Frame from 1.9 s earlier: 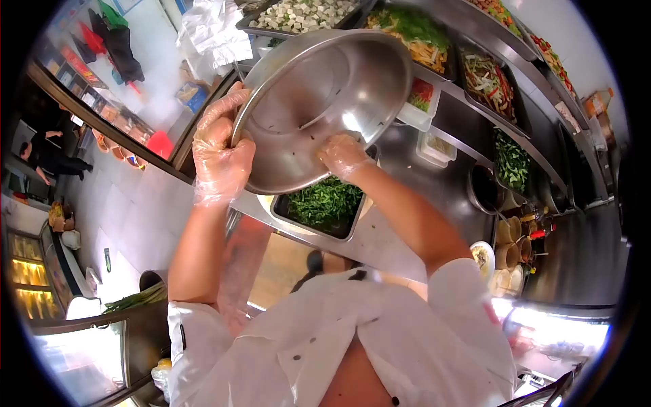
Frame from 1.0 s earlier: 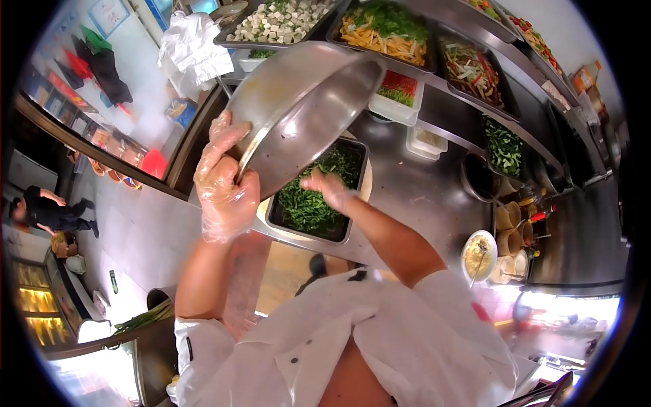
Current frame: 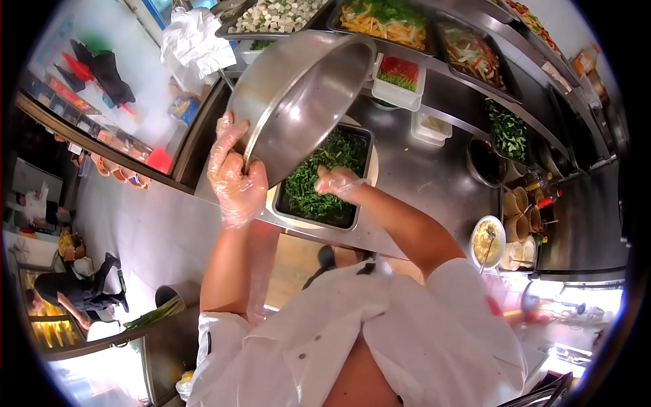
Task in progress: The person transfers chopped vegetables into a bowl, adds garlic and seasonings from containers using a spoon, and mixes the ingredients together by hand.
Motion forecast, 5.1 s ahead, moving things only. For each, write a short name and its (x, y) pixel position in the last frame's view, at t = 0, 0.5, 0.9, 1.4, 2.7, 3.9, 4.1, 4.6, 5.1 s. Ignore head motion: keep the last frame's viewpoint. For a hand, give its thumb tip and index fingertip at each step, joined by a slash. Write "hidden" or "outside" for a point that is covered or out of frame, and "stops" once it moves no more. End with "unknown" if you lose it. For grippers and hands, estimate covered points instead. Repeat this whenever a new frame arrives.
large steel mixing bowl: (300, 104) (252, 111) (368, 160) (438, 206) (446, 205) stops
metal tray of chopped leafy greens: (323, 177) (323, 177) (323, 177) (323, 177) (318, 164) (455, 135) (458, 118) (458, 104) (458, 104)
left hand: (243, 160)/(249, 149) (200, 178)/(199, 168) (324, 188)/(322, 163) (396, 215)/(391, 213) (287, 227)/(283, 222) (431, 166)/(428, 172) (450, 140)/(449, 152) (316, 179)/(315, 172) (285, 181)/(286, 181)
right hand: (319, 169)/(321, 190) (338, 151)/(335, 159) (443, 158)/(433, 155) (473, 228)/(467, 229) (450, 203)/(444, 207) (502, 261)/(502, 259) (498, 270)/(499, 266) (488, 230)/(484, 231) (454, 208)/(447, 212)

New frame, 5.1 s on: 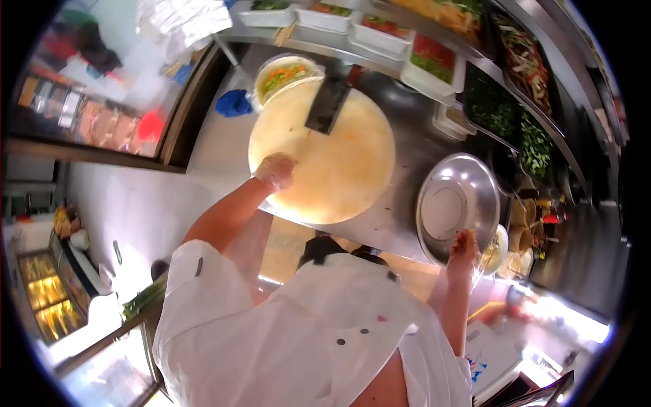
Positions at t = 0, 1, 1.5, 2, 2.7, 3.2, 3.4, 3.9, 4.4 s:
left hand: (288, 172)/(289, 172) (365, 231)/(356, 228) (296, 289)/(292, 286) (229, 274)/(230, 269) (69, 246)/(77, 233) (93, 194)/(101, 190) (117, 185)/(124, 186) (169, 193)/(178, 197) (286, 243)/(301, 224)
right hand: (473, 232)/(464, 233) (487, 272)/(476, 275) (400, 270)/(392, 258) (263, 274)/(266, 266) (88, 237)/(89, 227) (91, 203)/(92, 199) (102, 200)/(108, 198) (162, 217)/(168, 211) (281, 245)/(289, 244)

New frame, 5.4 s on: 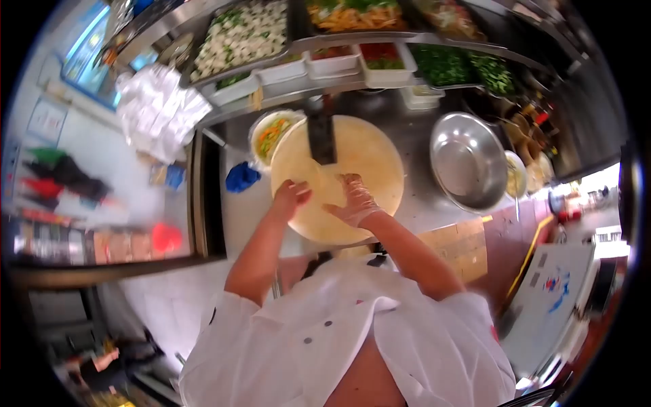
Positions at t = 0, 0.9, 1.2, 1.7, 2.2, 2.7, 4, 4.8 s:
metal tray of green beans: hidden hidden (69, 332) (69, 332) (69, 332) (69, 332) (432, 345) (560, 101)
left hand: (303, 183)/(298, 179) (352, 197)/(337, 182) (327, 191)/(314, 183) (307, 205)/(289, 200) (308, 220)/(291, 205) (232, 398)/(230, 382) (481, 384)/(464, 380) (553, 134)/(549, 132)
right hand: (330, 202)/(338, 173) (345, 183)/(348, 173) (332, 174)/(327, 173) (323, 228)/(315, 207) (402, 223)/(391, 214) (403, 226)/(407, 229) (495, 324)/(483, 328) (584, 124)/(572, 121)

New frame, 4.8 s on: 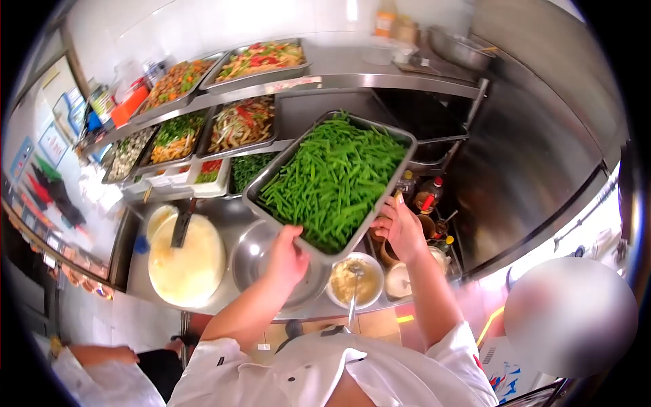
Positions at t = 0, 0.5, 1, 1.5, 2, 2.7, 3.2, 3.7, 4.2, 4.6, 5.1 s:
metal tray of green beans: (332, 181) (312, 125) (305, 119) (305, 119) (305, 119) hidden hidden hidden hidden hidden hidden
left hand: (296, 232)/(295, 229) (325, 149)/(324, 149) (279, 269)/(276, 265) (223, 316)/(219, 311) (204, 304)/(196, 290) outside outside outside outside unknown
right hand: (398, 200)/(381, 202) (399, 290)/(392, 287) (364, 295)/(361, 295) (262, 281)/(265, 285) (261, 295)/(263, 292) (224, 353)/(225, 348) (169, 380)/(172, 377) (171, 332)/(173, 332) (113, 355)/(114, 356) (132, 377)/(134, 375) (128, 396)/(129, 394)

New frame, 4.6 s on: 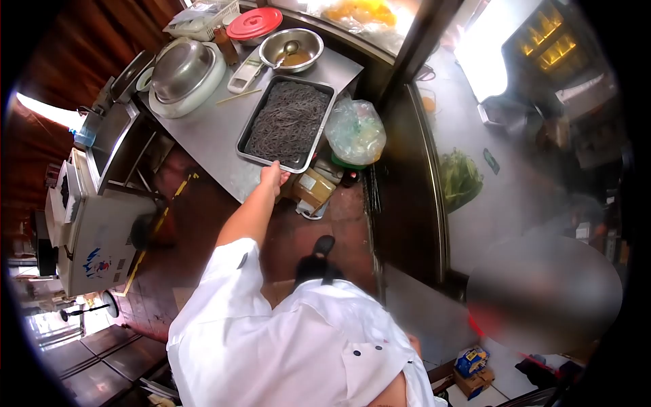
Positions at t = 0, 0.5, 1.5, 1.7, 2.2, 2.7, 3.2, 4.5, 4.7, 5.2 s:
metal tray of dark noodles: (287, 122) (264, 145) stops
handful of dark noodles: hidden hidden (238, 127) (239, 131) (261, 136) (260, 126) (268, 127) (260, 114) (264, 131) hidden
left hand: (277, 159)/(281, 165) (233, 182)/(223, 183) (231, 116)/(233, 107) (237, 122)/(238, 116) (274, 145)/(262, 118) (249, 119)/(252, 111) (270, 131)/(269, 110) (252, 103)/(254, 98) (254, 101)/(252, 101) (250, 142)/(250, 140)
right hand: (403, 334)/(401, 336) (409, 316)/(406, 319) (398, 339)/(395, 340) (401, 327)/(398, 330) (397, 345)/(395, 345) (397, 336)/(395, 337) (400, 326)/(397, 327) (397, 323)/(393, 325) (387, 337)/(385, 337) (390, 348)/(388, 348)

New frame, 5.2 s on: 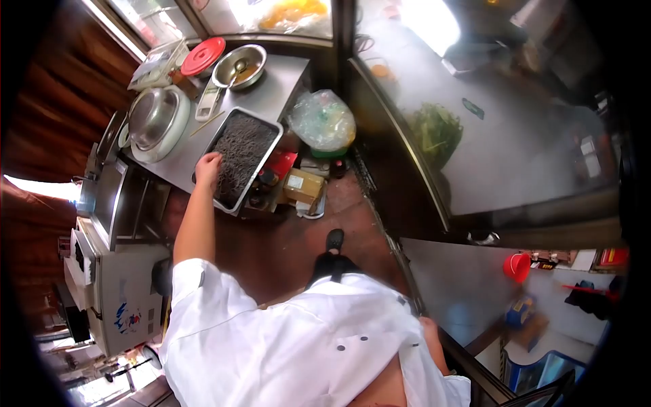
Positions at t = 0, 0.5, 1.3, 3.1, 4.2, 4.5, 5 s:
left hand: (221, 155)/(221, 154) (319, 266)/(317, 265) (515, 211)/(512, 211) (572, 127)/(570, 126) (602, 184)/(601, 182) (602, 201)/(601, 199) (613, 249)/(612, 249)
right hand: (420, 318)/(418, 318) (430, 350)/(426, 349) (500, 319)/(496, 320) (591, 181)/(589, 183) (597, 232)/(596, 232) (612, 242)/(610, 242) (611, 259)/(610, 259)

